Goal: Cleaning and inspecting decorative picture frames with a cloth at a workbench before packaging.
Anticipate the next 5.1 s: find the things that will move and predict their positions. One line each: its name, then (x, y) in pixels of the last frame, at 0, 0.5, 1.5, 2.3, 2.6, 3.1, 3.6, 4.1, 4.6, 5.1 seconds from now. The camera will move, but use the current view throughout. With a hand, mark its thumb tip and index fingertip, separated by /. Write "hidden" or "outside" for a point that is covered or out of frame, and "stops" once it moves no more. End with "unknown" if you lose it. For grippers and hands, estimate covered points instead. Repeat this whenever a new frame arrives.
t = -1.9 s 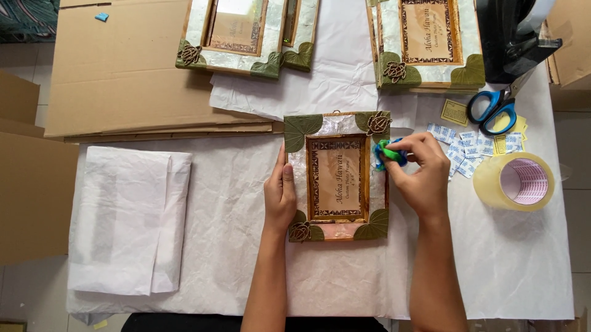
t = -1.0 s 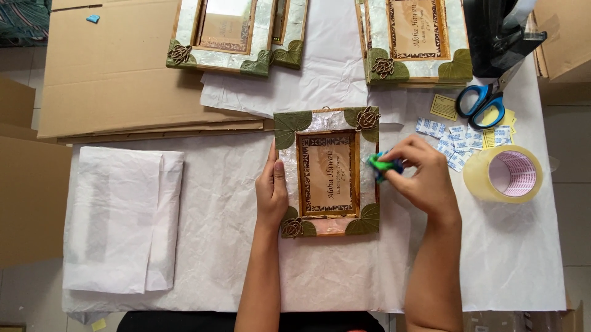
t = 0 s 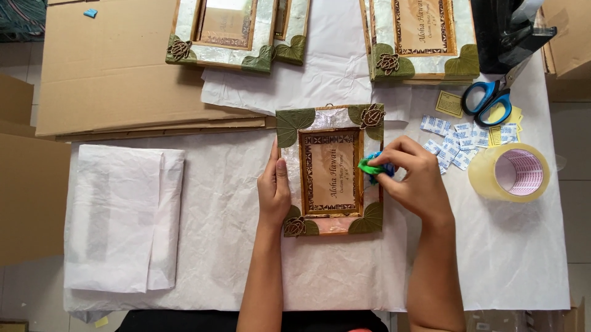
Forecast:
picture frame with green leaf corners: (331, 171) (330, 170) (329, 172) (312, 160) (318, 145) (298, 178) (302, 168) stops
blue and green cloth: (376, 168) (375, 163) (380, 141) (369, 161) (399, 160) (345, 219) (292, 187) (337, 154) (333, 159) (351, 158)
left hand: (281, 164)/(278, 138) (282, 163)/(278, 138) (281, 163)/(278, 138) (262, 163)/(257, 142) (256, 164)/(252, 141) (226, 175)/(247, 133) (227, 161)/(255, 132) (224, 156)/(247, 132) (225, 158)/(253, 131) (225, 157)/(254, 131)
right hand: (377, 169)/(372, 162) (374, 164)/(371, 156) (366, 143)/(375, 137) (345, 173)/(356, 175) (372, 171)/(389, 175) (342, 205)/(324, 210) (287, 204)/(277, 175) (328, 166)/(336, 135) (308, 181)/(312, 149) (323, 167)/(333, 137)

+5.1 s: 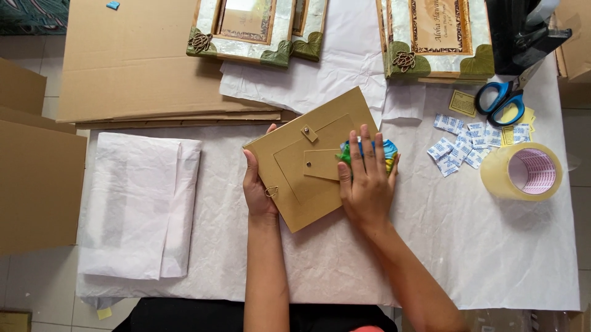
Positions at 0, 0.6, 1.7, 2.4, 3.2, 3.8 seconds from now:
picture frame with green leaf corners: (320, 159) (322, 161) (324, 164) (324, 163) (327, 165) (329, 167)
blue and green cloth: (368, 154) (360, 153) (359, 150) (384, 145) (381, 145) (369, 144)
right hand: (340, 163)/(351, 133) (339, 170)/(345, 140) (331, 169)/(346, 134) (358, 152)/(377, 123) (349, 156)/(367, 126) (332, 166)/(342, 132)

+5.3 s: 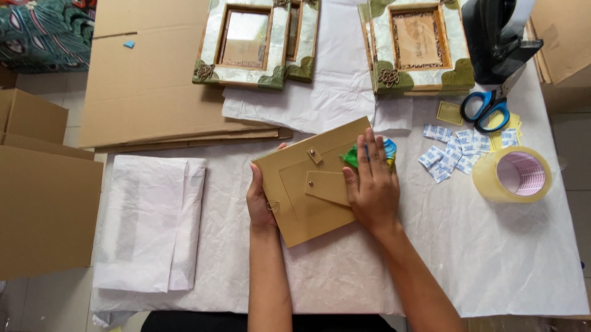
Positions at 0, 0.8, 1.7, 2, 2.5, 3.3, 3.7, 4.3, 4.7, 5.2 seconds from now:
blue and green cloth: (369, 154) (378, 162) (377, 163) (378, 165) (368, 171) (328, 192) (354, 176) (359, 171) stops
right hand: (343, 169)/(357, 138) (331, 177)/(342, 144) (329, 182)/(337, 148) (331, 182)/(339, 149) (320, 194)/(322, 160) (300, 227)/(294, 193) (331, 185)/(336, 154) (342, 176)/(346, 149) stops

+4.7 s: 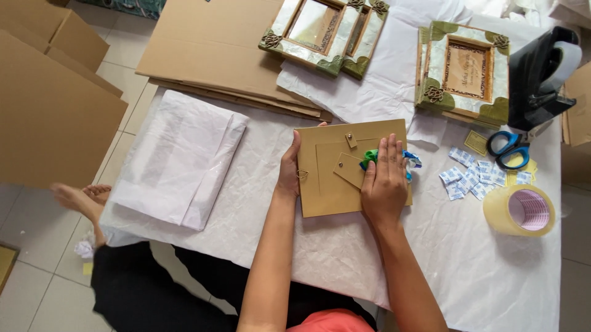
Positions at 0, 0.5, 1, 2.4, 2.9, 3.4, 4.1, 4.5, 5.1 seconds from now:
blue and green cloth: (390, 161) (390, 161) (389, 161) (348, 165) (401, 148) (400, 150) (397, 158) (392, 158) (393, 155)
right hand: (372, 161)/(382, 139) (373, 162)/(384, 138) (375, 163)/(381, 139) (331, 180)/(324, 155) (400, 158)/(418, 137) (401, 160)/(417, 138) (372, 163)/(387, 138) (379, 165)/(392, 139) (371, 163)/(384, 137)

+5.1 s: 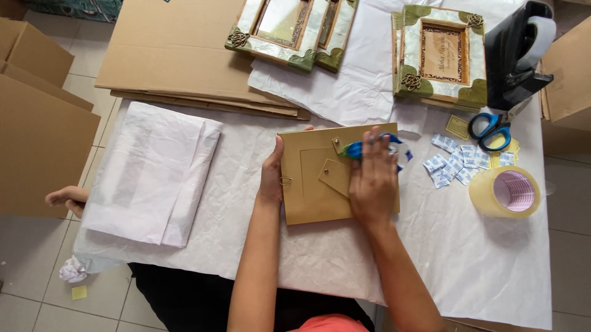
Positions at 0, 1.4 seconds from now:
right hand: (353, 161)/(364, 133) (384, 158)/(394, 129)

